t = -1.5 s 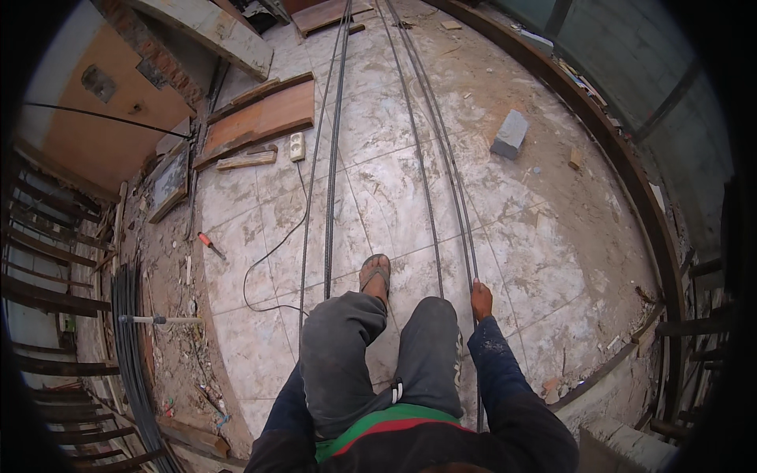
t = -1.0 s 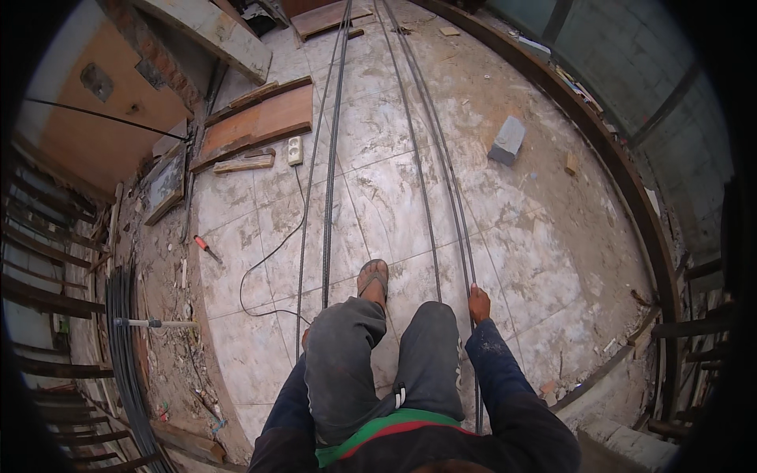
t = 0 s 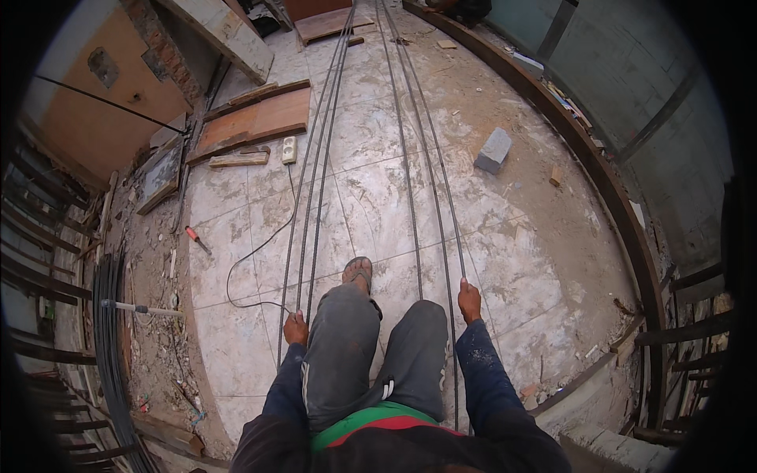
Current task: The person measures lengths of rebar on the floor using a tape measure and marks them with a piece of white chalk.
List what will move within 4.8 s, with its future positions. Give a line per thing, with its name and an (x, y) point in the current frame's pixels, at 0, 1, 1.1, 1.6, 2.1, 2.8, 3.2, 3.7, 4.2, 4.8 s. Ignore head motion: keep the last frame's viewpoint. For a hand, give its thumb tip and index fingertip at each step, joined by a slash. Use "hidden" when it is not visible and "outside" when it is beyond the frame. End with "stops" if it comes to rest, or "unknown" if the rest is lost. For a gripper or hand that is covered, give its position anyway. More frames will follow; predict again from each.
long U-shaped steel rebar: (445, 175) (442, 185) (446, 186) (436, 188) (405, 163) (428, 187) (433, 162) (445, 181) (434, 193) (436, 196)
left hand: (298, 311)/(298, 319) (286, 316)/(285, 322) (287, 319)/(283, 322) (308, 319)/(303, 328) (329, 309)/(323, 310) (305, 319)/(296, 307) (294, 306)/(297, 318) (285, 298)/(291, 305) (283, 371)/(292, 375) (293, 370)/(296, 370)
right hand: (465, 279)/(460, 292) (464, 306)/(460, 319) (468, 306)/(464, 320) (467, 305)/(464, 322) (466, 304)/(468, 312) (483, 296)/(482, 312) (465, 302)/(460, 316) (461, 297)/(455, 309) (449, 377)/(443, 387) (448, 379)/(458, 373)

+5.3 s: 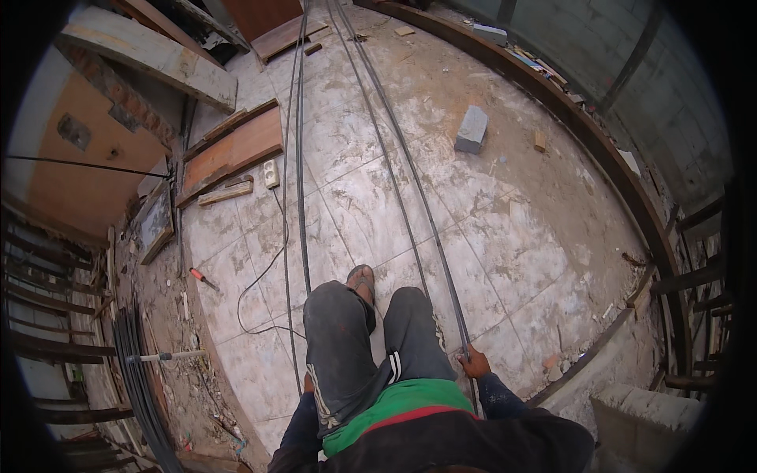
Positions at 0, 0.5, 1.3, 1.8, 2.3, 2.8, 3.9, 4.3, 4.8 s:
long U-shaped steel rebar: (420, 189) (417, 178) (410, 158) (404, 176) (429, 222) (444, 242) (412, 169) (395, 128) (385, 109)
left hand: (320, 368)/(323, 369) (316, 348)/(318, 350) (303, 315)/(309, 326) (291, 309)/(298, 318) (297, 392)/(302, 401) (313, 409)/(310, 410) (304, 266)/(300, 261) (310, 248)/(304, 250) (302, 238)/(300, 246)
right hand: (459, 359)/(467, 350) (456, 340)/(457, 335) (448, 309)/(449, 310) (440, 301)/(441, 310) (477, 385)/(475, 393) (455, 406)/(459, 407) (430, 253)/(436, 247) (418, 236)/(427, 237) (420, 217)/(424, 228)

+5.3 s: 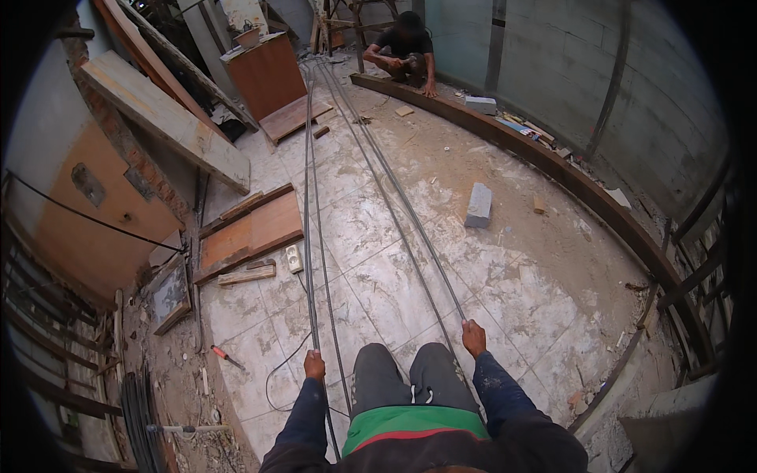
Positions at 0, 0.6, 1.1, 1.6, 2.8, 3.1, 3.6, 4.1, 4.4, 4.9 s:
long U-shaped steel rebar: (418, 222) (439, 269) (439, 269) (447, 280) (404, 202) (409, 210) (444, 280) (445, 280) (436, 256) (419, 227)
left hand: (317, 348)/(319, 357) (336, 465)/(336, 472) outside (329, 391)/(326, 388) (319, 314)/(319, 322) (319, 347)/(320, 354) (330, 466)/(331, 472) (318, 426)/(317, 427) (328, 368)/(322, 362) (328, 362)/(318, 356)
right hand: (465, 320)/(467, 329) (506, 432)/(507, 439) (496, 452)/(502, 451) (483, 376)/(487, 377) (441, 285)/(444, 294) (459, 314)/(461, 325) (502, 431)/(503, 440) (514, 410)/(517, 417) (464, 349)/(468, 348) (447, 334)/(454, 338)

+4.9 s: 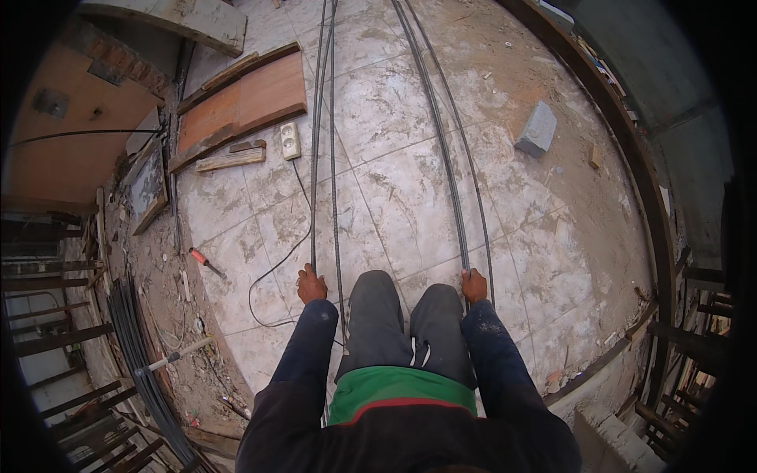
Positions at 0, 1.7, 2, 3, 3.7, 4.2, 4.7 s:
long U-shaped steel rebar: (461, 130) (477, 184) (473, 142) (467, 149) stops
left hand: (321, 278)/(310, 270) (315, 331)/(316, 326) (373, 335)/(383, 323) (412, 386)/(422, 367) (360, 336)/(367, 326) (415, 373)/(417, 352) (437, 425)/(430, 398)
right hand: (463, 270)/(468, 275) (488, 352)/(488, 354) (474, 338)/(477, 336) (403, 370)/(401, 360) (454, 351)/(480, 333) (452, 347)/(477, 307) (457, 387)/(472, 346)

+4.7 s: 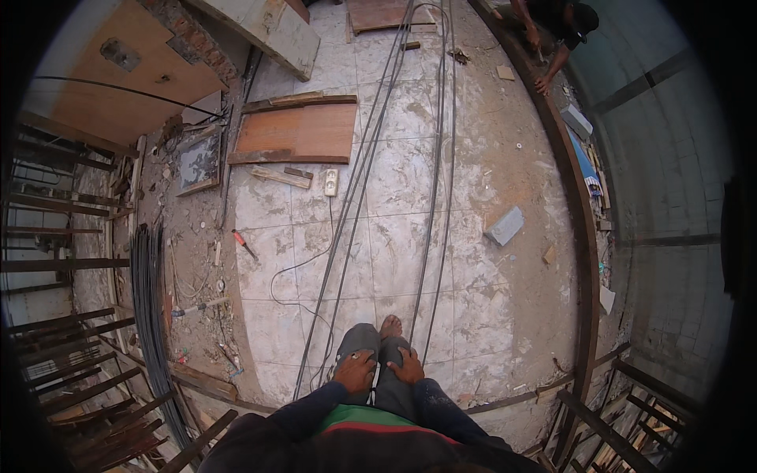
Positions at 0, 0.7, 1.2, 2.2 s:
left hand: (372, 376)/(373, 363) (349, 300)/(341, 302) (339, 318)/(340, 330) (289, 238)/(290, 240)
right hand: (388, 365)/(402, 348) (448, 278)/(468, 288) (449, 190)/(464, 193) (463, 219)/(469, 223)

